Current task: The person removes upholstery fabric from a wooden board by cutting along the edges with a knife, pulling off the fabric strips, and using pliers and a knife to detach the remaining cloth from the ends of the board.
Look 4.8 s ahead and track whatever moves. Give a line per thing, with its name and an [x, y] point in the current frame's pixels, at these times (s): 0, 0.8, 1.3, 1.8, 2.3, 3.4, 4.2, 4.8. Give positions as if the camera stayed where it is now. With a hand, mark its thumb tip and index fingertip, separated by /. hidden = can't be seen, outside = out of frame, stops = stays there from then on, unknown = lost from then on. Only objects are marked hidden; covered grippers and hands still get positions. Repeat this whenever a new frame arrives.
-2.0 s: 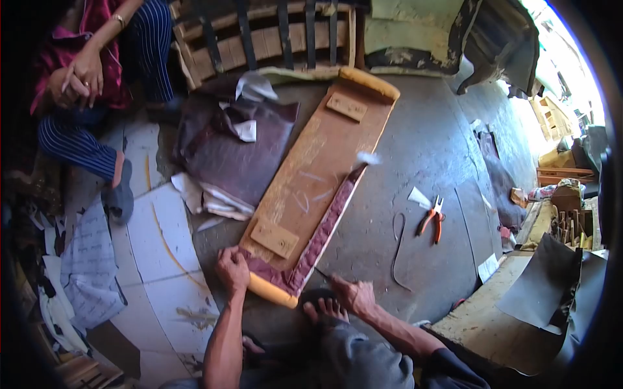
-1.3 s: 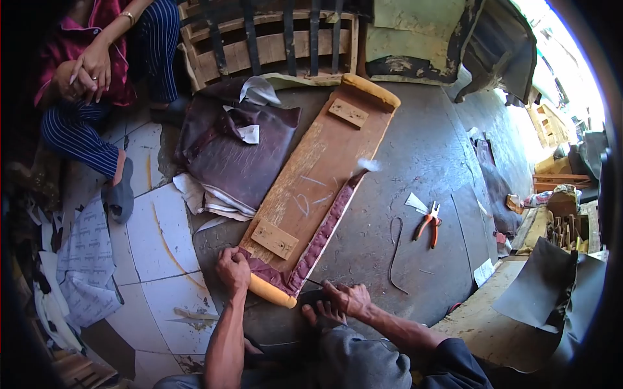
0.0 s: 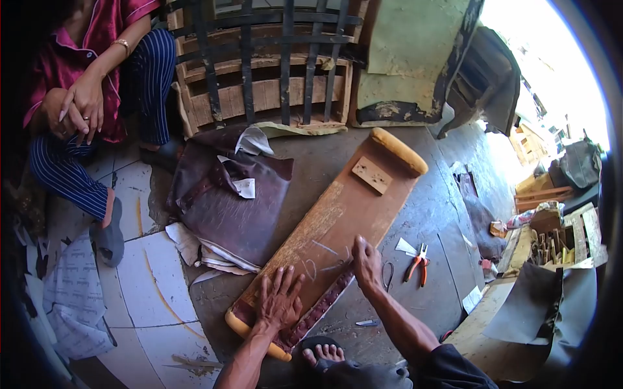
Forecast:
orange-handled pliers: [420, 263] [420, 263] [420, 263] [420, 263] [420, 263] [420, 263] [422, 259] [374, 272]
maroon fabric strip with white backing: [326, 300] [363, 297] [479, 352] [421, 278] [435, 271] [476, 239] stops
white stuffing tuft: hidden hidden [355, 273] [355, 273] [355, 273] [355, 273] [354, 252] [352, 256]
thin offcut with white triangular end: [406, 247] [406, 247] [406, 247] [406, 247] [406, 247] [406, 247] [406, 247] [401, 259]
left hand: [296, 296]/[301, 273] [327, 258]/[333, 238] [326, 266]/[332, 247] [307, 269]/[303, 252] [303, 267]/[301, 250] [320, 278]/[313, 261] [358, 249]/[353, 244] [359, 254]/[354, 248]
right hand: [360, 231]/[353, 249] [350, 338]/[348, 353] unknown

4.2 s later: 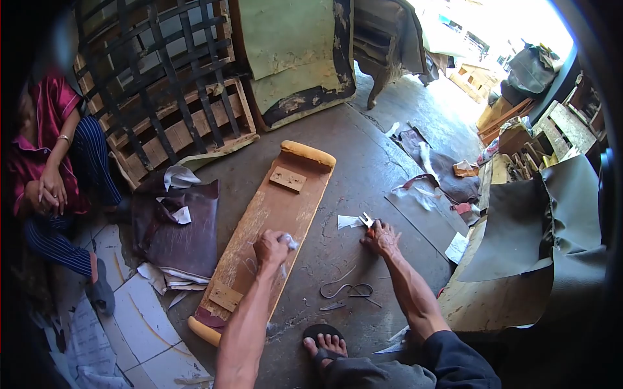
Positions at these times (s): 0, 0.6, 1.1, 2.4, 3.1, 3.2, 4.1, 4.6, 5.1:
orange-handled pliers: [371, 227] [313, 253] [310, 258] [304, 267] [371, 284] [369, 275] [380, 310] [397, 352] [404, 324]
white stuffing tuft: [288, 241] [285, 245] [287, 246] [280, 254] [412, 224] stops
thin offcut with white triangular end: [349, 222] [338, 233] [336, 235] [327, 246] [368, 259] [366, 262] [346, 301] [309, 251] [396, 271]
left hand: [287, 237]/[283, 234] [288, 241]/[284, 237] [288, 244]/[283, 241] [194, 298]/[193, 302] [197, 303]/[195, 303] [197, 303]/[195, 302] [350, 304]/[353, 287] [312, 240]/[316, 238] [379, 311]/[380, 292]
right hand: [363, 238]/[376, 222] [323, 265]/[321, 254] [316, 266]/[317, 259] [300, 275]/[305, 273] [369, 294]/[374, 292] [366, 287]/[369, 283] [391, 328]/[377, 312] [411, 361]/[396, 357] [401, 337]/[394, 327]

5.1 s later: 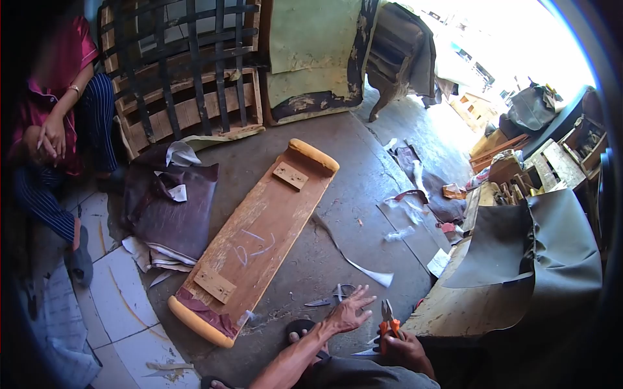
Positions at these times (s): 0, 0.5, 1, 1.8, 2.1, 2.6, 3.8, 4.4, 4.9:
orange-handled pliers: [390, 323] [302, 243] [299, 257] [288, 265] [292, 263] [286, 264] [290, 275] [288, 281] [289, 284]
left hand: [365, 310]/[367, 293] [219, 345]/[224, 319] [212, 342]/[213, 320] [209, 340]/[213, 320] stops
right hand: [387, 335]/[380, 326] [315, 254]/[313, 240] [309, 267]/[306, 261] [303, 273]/[302, 260] [305, 273]/[306, 261] [299, 278]/[295, 268] [304, 285]/[301, 273] [303, 292]/[297, 278] [301, 300]/[295, 292]

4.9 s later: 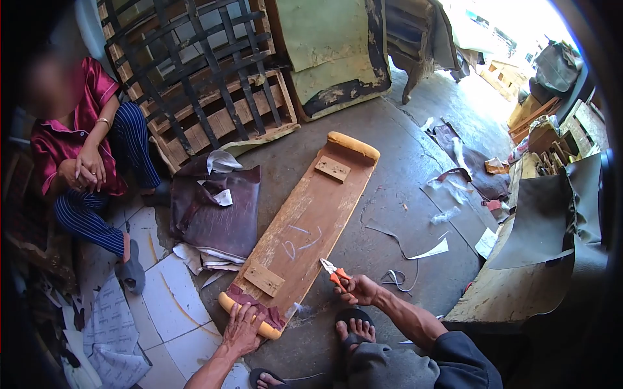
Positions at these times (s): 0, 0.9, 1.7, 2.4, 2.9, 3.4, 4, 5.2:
orange-handled pliers: [337, 274] [334, 275] [326, 272] [326, 284] [331, 286] [325, 288] [324, 283] [325, 278]
right hand: [348, 289]/[343, 282] [342, 285]/[341, 284] [340, 278]/[338, 266] [341, 292]/[335, 280] [340, 295]/[341, 298] [337, 301]/[329, 295] [327, 290]/[329, 289] [336, 284]/[336, 283]

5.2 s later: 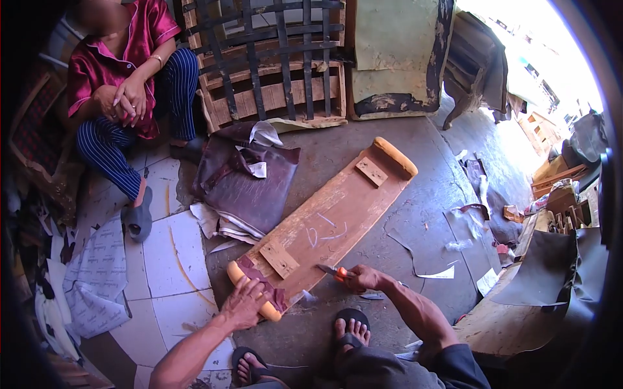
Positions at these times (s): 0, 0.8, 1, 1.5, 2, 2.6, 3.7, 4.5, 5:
orange-handled pliers: [339, 273] [340, 284] [337, 283] [329, 289] [320, 295] [311, 292] [324, 288] [316, 300] [305, 318]
left hand: [259, 311]/[268, 292] [257, 310]/[267, 293] [256, 310]/[267, 292] [255, 307]/[267, 289] [255, 310]/[270, 292] [256, 309]/[267, 291] [258, 310]/[268, 292] [290, 345]/[292, 340] [279, 292]/[279, 285]
right hand: [348, 281]/[347, 281] [346, 295]/[342, 289] [345, 295]/[338, 282] [339, 302]/[333, 293] [332, 305]/[327, 299] [325, 300]/[325, 290] [332, 301]/[331, 302] [332, 311]/[329, 299] [340, 322]/[351, 315]

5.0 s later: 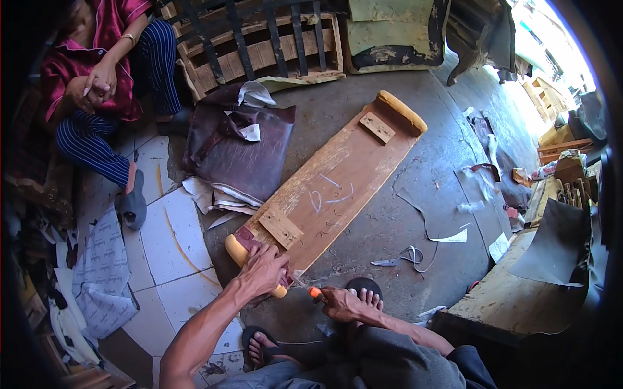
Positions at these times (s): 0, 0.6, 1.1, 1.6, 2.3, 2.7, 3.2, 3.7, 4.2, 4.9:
wooden board with padded ends: [330, 186] [331, 189] [330, 192] [325, 128] [235, 62] [216, 109] [203, 149] [191, 155] [176, 143] [173, 154]
small knife: [385, 263] [385, 263] [385, 263] [385, 263] [385, 263] [385, 263] [385, 263] [344, 237] [329, 222] [328, 220]
orange-handled pliers: [313, 291] [340, 277] [431, 253] [431, 253] [431, 253] [430, 251] [443, 250] stops
left hand: [283, 267]/[282, 258] [245, 229]/[240, 239] [307, 168]/[297, 174] [311, 142]/[300, 149] [232, 127]/[220, 99] [222, 164]/[205, 147] [88, 250]/[79, 205] unknown
right hand: [351, 294]/[362, 287] [347, 292]/[345, 285] [372, 219]/[372, 217] [387, 151]/[379, 146] [367, 148]/[371, 127] [419, 263]/[434, 249] [423, 264]/[425, 254] [370, 250]/[363, 247] [350, 247]/[344, 223] [341, 240]/[336, 217]

